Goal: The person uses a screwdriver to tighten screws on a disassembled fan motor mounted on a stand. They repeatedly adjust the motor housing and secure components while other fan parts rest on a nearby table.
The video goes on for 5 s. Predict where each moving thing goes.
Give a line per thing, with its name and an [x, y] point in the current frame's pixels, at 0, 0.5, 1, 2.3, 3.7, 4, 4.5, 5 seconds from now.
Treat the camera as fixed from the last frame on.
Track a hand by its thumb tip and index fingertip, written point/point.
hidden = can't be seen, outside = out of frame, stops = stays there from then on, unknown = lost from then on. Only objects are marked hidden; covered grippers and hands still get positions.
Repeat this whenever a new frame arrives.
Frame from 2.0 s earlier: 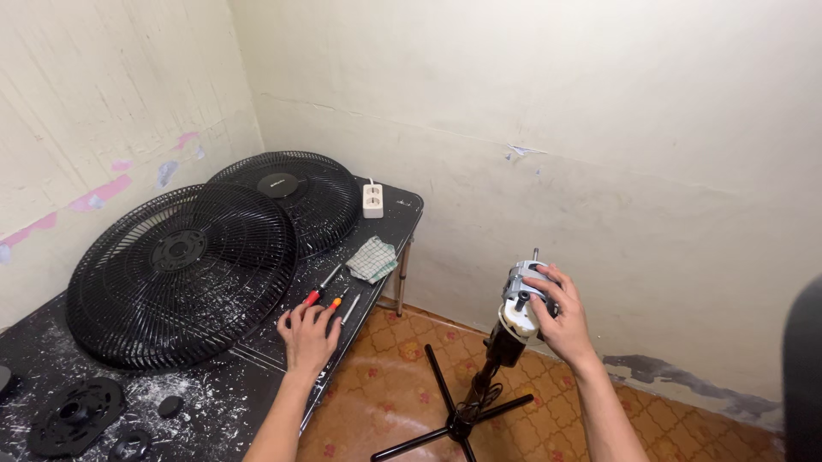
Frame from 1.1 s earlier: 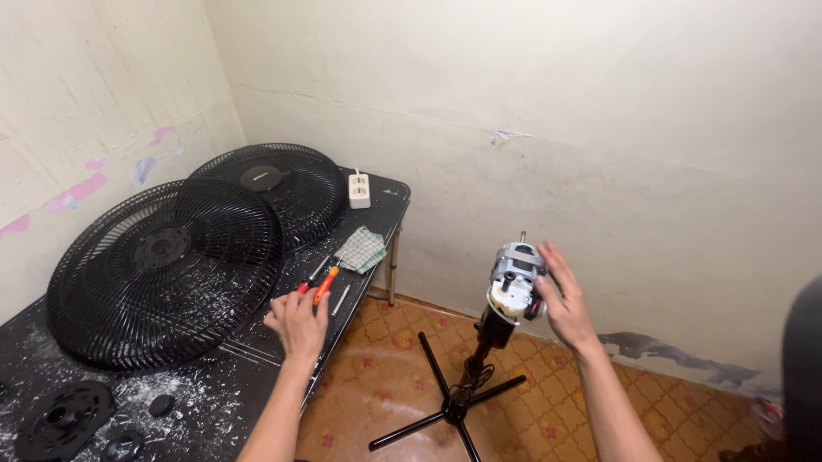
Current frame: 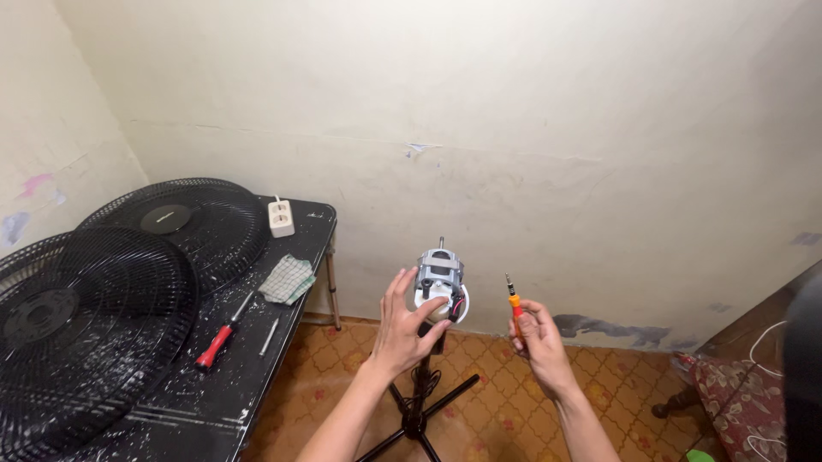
orange and red screwdriver: [516, 307] [510, 296] [492, 276] [471, 263] [454, 284] [454, 286] [455, 263] [454, 271]
left hand: [445, 324]/[440, 300] [470, 319]/[448, 298] [470, 318]/[448, 298] [464, 319]/[444, 301] [444, 305]/[448, 298] stops
right hand: [522, 316]/[515, 307] [532, 285]/[514, 290] [503, 259]/[495, 263] [452, 265]/[471, 268] [443, 258]/[474, 275] [456, 275]/[467, 263] [433, 272]/[432, 263] [454, 278]/[448, 261]

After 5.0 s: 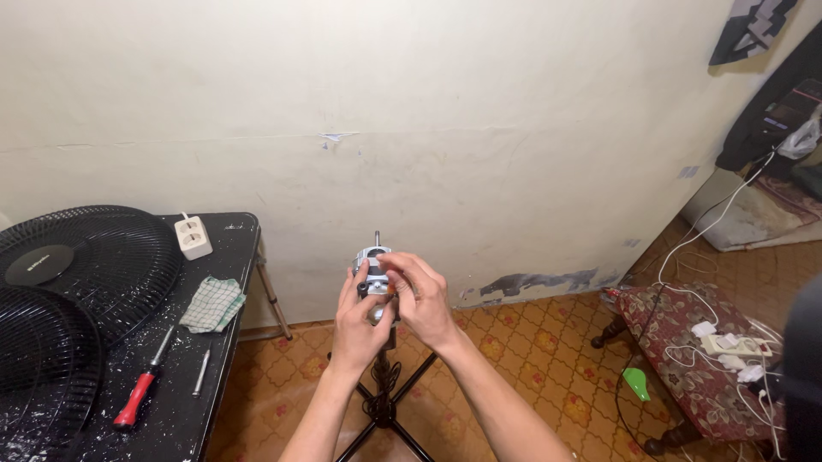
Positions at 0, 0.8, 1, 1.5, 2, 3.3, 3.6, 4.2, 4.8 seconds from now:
left hand: [391, 305]/[387, 295] [393, 312]/[387, 288] [396, 310]/[375, 282] [390, 307]/[367, 256] [394, 302]/[354, 268] [383, 298]/[351, 274] [383, 296]/[351, 274] [387, 293]/[362, 269] [387, 296]/[388, 287]
right hand: [394, 274]/[383, 257] [393, 262]/[382, 258] [392, 263]/[386, 261] [392, 263]/[391, 251] [403, 253]/[393, 257] [398, 240]/[394, 254] [387, 247]/[388, 250] [395, 239]/[399, 267] [384, 238]/[385, 266]

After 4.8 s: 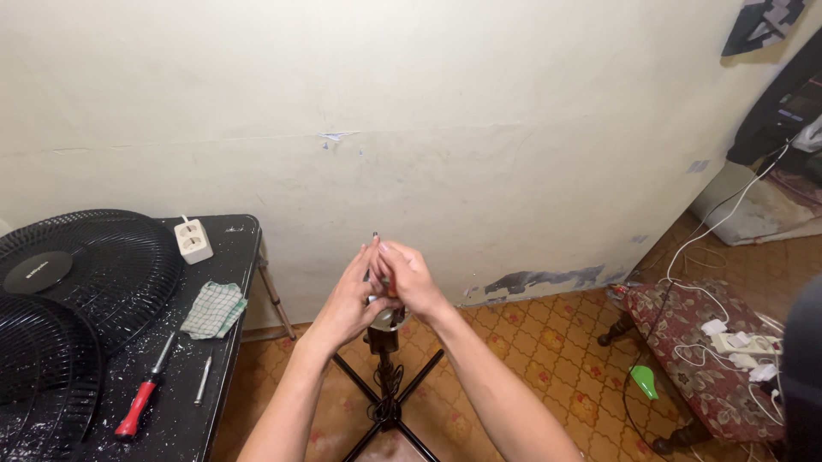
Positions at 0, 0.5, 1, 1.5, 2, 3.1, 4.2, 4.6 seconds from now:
left hand: [389, 301]/[390, 292] [380, 311]/[382, 300] [382, 312]/[387, 295] [384, 309]/[389, 292] [387, 316]/[392, 298] [383, 311]/[390, 292] [375, 314]/[388, 297] [385, 312]/[388, 301]
right hand: [385, 243]/[386, 272] [390, 239]/[383, 254] [382, 243]/[388, 249] [379, 270]/[388, 258] [399, 261]/[387, 258] [384, 285]/[379, 261] [390, 282]/[384, 258] [399, 281]/[394, 253]

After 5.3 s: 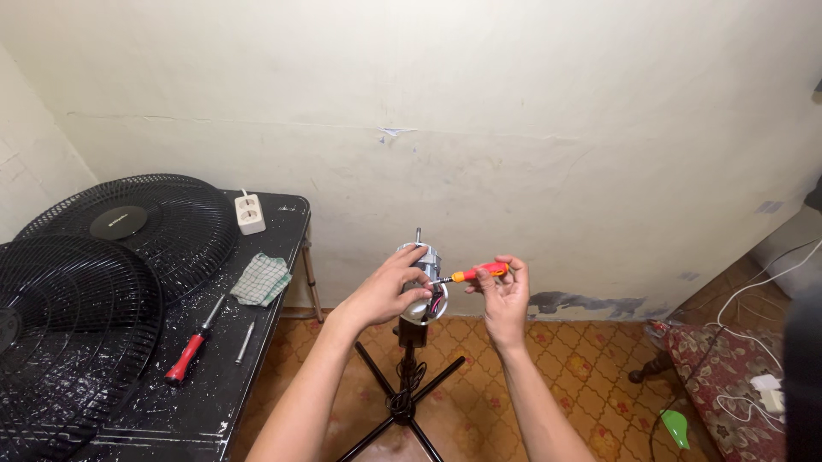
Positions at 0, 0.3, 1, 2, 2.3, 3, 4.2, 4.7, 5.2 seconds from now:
orange and red screwdriver: [473, 273] [475, 288] [440, 305] [305, 354] [282, 365] [242, 380] [168, 404] [203, 409] [202, 403]
small silver screw: hidden hidden [368, 273] [268, 358] [260, 369] [156, 425] outside outside outside
left hand: [428, 296]/[427, 290] [430, 289]/[429, 284] [364, 279]/[367, 267] [265, 365]/[274, 355] [243, 367]/[261, 356] [61, 429]/[139, 350] outside outside outside
right hand: [483, 270]/[496, 257] [494, 282]/[489, 284] [451, 312]/[436, 295] [288, 365]/[278, 350] [282, 365]/[262, 353] [214, 391]/[200, 392] [161, 410]/[166, 401] [192, 391]/[197, 385] [201, 389]/[206, 369]

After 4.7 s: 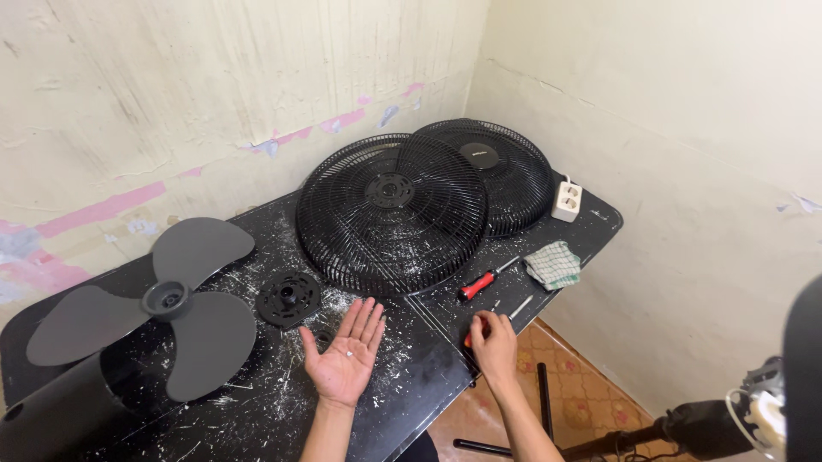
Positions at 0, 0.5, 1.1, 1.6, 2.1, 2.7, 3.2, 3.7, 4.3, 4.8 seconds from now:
small silver screw: [349, 353] [332, 351] [328, 350] hidden hidden hidden hidden hidden hidden hidden
left hand: [297, 326]/[360, 299] [277, 330]/[340, 296] [273, 331]/[333, 295] [276, 335]/[336, 298] [243, 342]/[286, 299] [250, 338]/[293, 300] [254, 338]/[296, 300] [257, 336]/[299, 300] stops
right hand: [475, 318]/[478, 315] [482, 322]/[491, 309] [363, 353]/[358, 337] [335, 363]/[329, 349] [371, 347]/[375, 339] [361, 353]/[366, 346] [363, 354]/[366, 346] [368, 352]/[372, 345] [364, 355]/[366, 348] [363, 357]/[366, 348]

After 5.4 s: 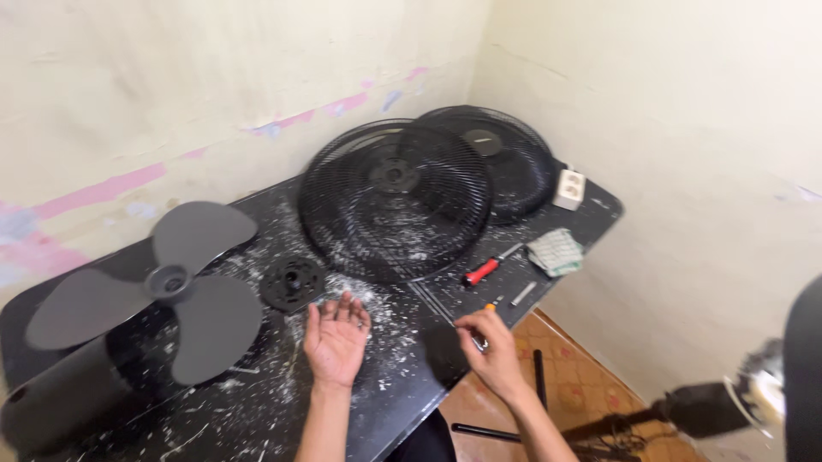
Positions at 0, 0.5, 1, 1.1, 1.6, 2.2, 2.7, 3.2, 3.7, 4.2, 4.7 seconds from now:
fan motor on stand: [766, 382] [766, 382] [766, 382] [766, 382] [778, 382] [783, 381] [778, 379] [764, 373] [766, 370] [775, 377] [788, 381]
black capacitor with wires: hidden [788, 424] [788, 424] [788, 424] [798, 441] [788, 446] [774, 440] [766, 437] [767, 434] [757, 431] [760, 431]
left hand: [307, 307]/[330, 305] [496, 328]/[503, 321] [748, 436]/[784, 396] [770, 444]/[818, 418] [772, 435]/[811, 416] outside/[815, 448] [806, 457]/[808, 444] [787, 444]/[792, 425] [790, 441]/[815, 428] [775, 441]/outside [796, 439]/outside
right hand: [461, 331]/[459, 325] [696, 418]/[700, 410] [784, 447]/outside [788, 451]/outside [789, 454]/outside outside [784, 460]/[791, 443] [778, 460]/[782, 438] [768, 443]/[793, 428] [753, 434]/[792, 428] [801, 454]/[784, 419]

